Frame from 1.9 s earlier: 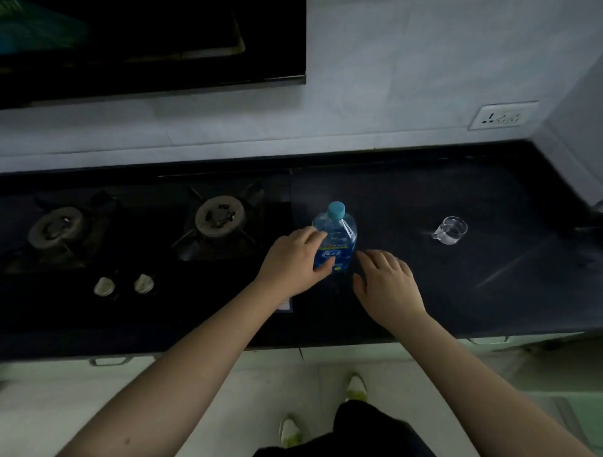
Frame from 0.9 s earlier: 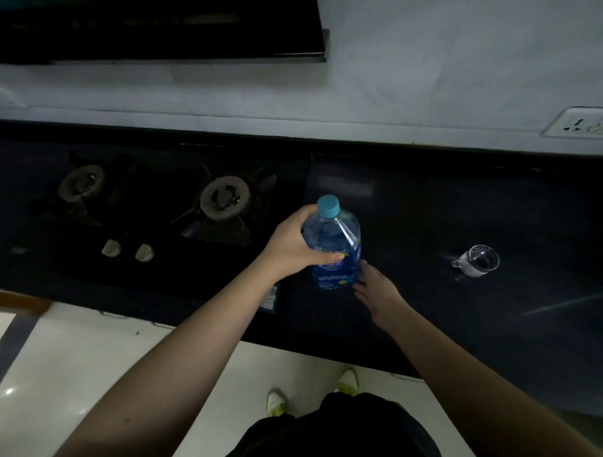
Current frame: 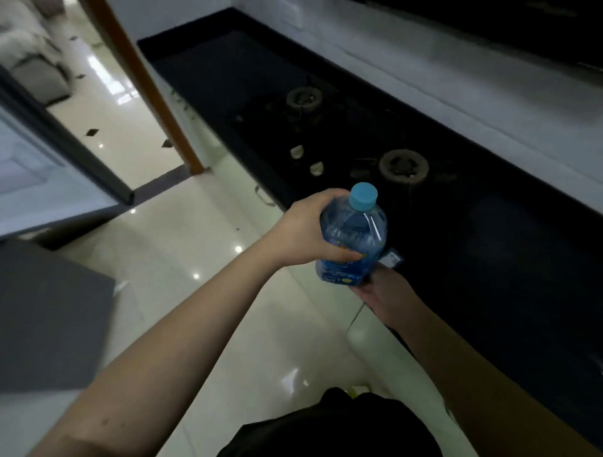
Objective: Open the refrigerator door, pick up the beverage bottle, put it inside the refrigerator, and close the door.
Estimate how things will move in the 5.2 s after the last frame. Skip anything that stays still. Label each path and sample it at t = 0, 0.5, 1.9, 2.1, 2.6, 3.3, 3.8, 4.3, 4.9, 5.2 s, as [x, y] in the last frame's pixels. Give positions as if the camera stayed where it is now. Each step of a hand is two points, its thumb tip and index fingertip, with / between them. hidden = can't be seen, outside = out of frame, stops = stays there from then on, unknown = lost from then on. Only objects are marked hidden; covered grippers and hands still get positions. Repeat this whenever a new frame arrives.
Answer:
blue beverage bottle: [352, 237] [167, 309] outside outside outside outside outside outside outside outside
left hand: [359, 255]/[354, 197] [152, 342]/[134, 279] outside outside outside outside outside outside outside outside
right hand: [360, 262]/[351, 260] [212, 312]/[201, 314] outside outside outside outside outside outside outside outside

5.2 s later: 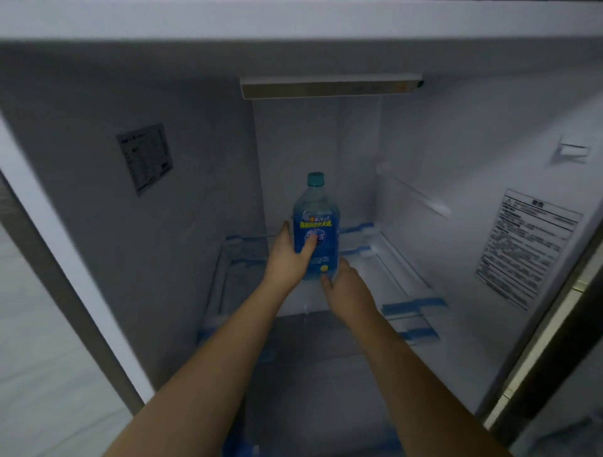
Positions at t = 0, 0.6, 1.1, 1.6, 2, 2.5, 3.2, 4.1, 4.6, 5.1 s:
gray refrigerator door: [570, 424] [570, 424] [570, 424] [570, 424] [570, 424] [570, 424] [570, 424] outside outside outside
left hand: [314, 234]/[297, 224] [300, 329]/[290, 292] [286, 445]/[279, 378] outside unknown
right hand: [323, 271]/[332, 262] [335, 326]/[340, 299] [349, 422]/[349, 371] outside outside unknown

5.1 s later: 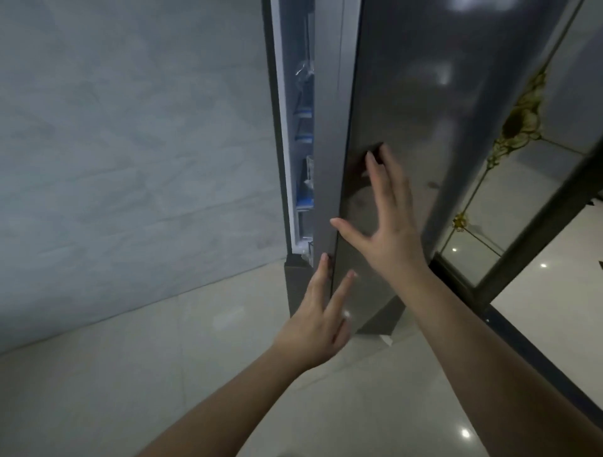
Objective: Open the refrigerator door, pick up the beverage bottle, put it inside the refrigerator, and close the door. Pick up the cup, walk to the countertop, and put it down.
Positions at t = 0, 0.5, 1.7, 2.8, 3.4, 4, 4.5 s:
gray refrigerator door: [405, 141] [376, 94] [363, 94] [299, 127] [299, 127] hidden hidden
left hand: [347, 313]/[347, 268] [299, 235]/[281, 188] [274, 163]/[269, 150] [205, 210]/[177, 199] [50, 313]/[7, 312] outside unknown
right hand: [337, 215]/[374, 155] [285, 161]/[290, 122] [291, 147]/[296, 118] [220, 200]/[214, 183] [73, 293]/[62, 274] outside outside

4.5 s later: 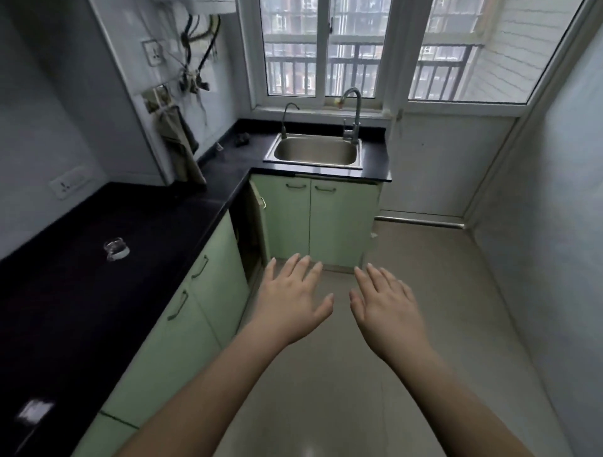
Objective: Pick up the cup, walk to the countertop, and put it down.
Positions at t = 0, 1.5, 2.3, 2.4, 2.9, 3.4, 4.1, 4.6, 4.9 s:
left hand: [331, 292]/[318, 257] [132, 233]/[117, 220] [100, 249]/[81, 241] [100, 250]/[82, 244] [108, 251]/[96, 253] [104, 258]/[107, 255] [113, 255]/[115, 256] [113, 256]/[120, 257] [112, 252]/[120, 254]
right hand: [351, 290]/[356, 263] [143, 216]/[138, 206] [111, 230]/[105, 224] [110, 230]/[104, 223] [118, 228]/[114, 221] [132, 239]/[124, 238] [130, 240]/[116, 243] [128, 240]/[116, 242] [132, 236]/[114, 238]

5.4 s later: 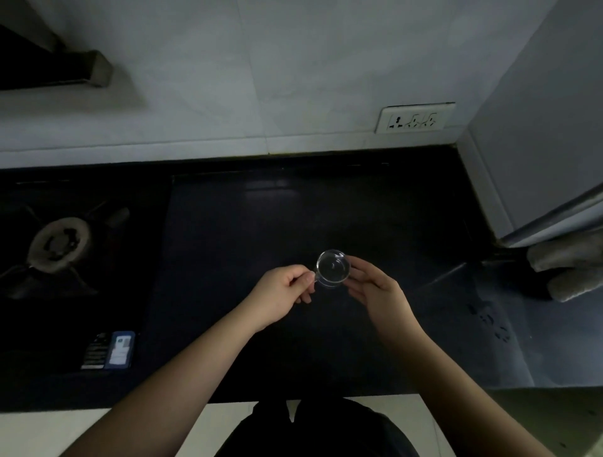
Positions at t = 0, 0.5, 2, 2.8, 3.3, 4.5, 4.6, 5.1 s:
small clear glass cup: [332, 269] [287, 279] outside outside outside outside outside outside
left hand: [312, 274]/[316, 289] [262, 285]/[270, 305] outside outside outside outside outside outside
right hand: [357, 280]/[341, 256] [323, 288]/[298, 265] outside outside outside outside outside outside

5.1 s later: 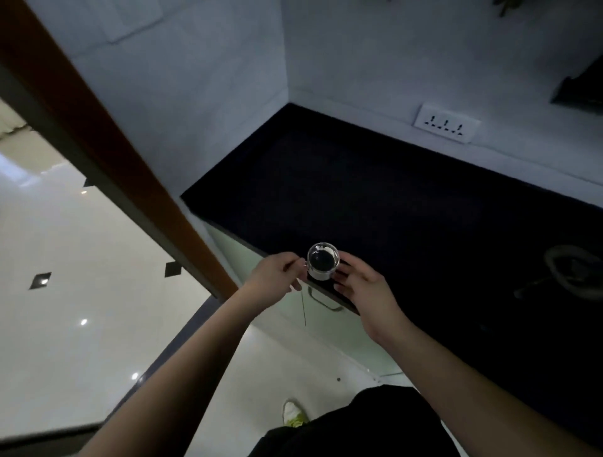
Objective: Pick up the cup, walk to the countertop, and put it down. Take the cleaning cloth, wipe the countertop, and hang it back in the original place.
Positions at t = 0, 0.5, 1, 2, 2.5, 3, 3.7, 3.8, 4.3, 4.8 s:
small clear glass cup: [322, 261] [373, 229] [398, 214] [413, 218] [412, 226] stops
left hand: [300, 260]/[305, 274] [352, 226]/[357, 234] [381, 212]/[383, 218] [397, 216]/[399, 223] [397, 222]/[398, 228] [396, 224]/[397, 230] [396, 231]/[393, 229] [400, 238]/[398, 233] [444, 294]/[458, 285] outside
right hand: [348, 276]/[332, 253] [391, 242]/[384, 223] [414, 224]/[410, 208] [422, 231]/[420, 211] [421, 241]/[420, 223] [420, 242]/[420, 230] [420, 254]/[415, 244] [422, 257]/[417, 252] [464, 323]/[480, 335] outside

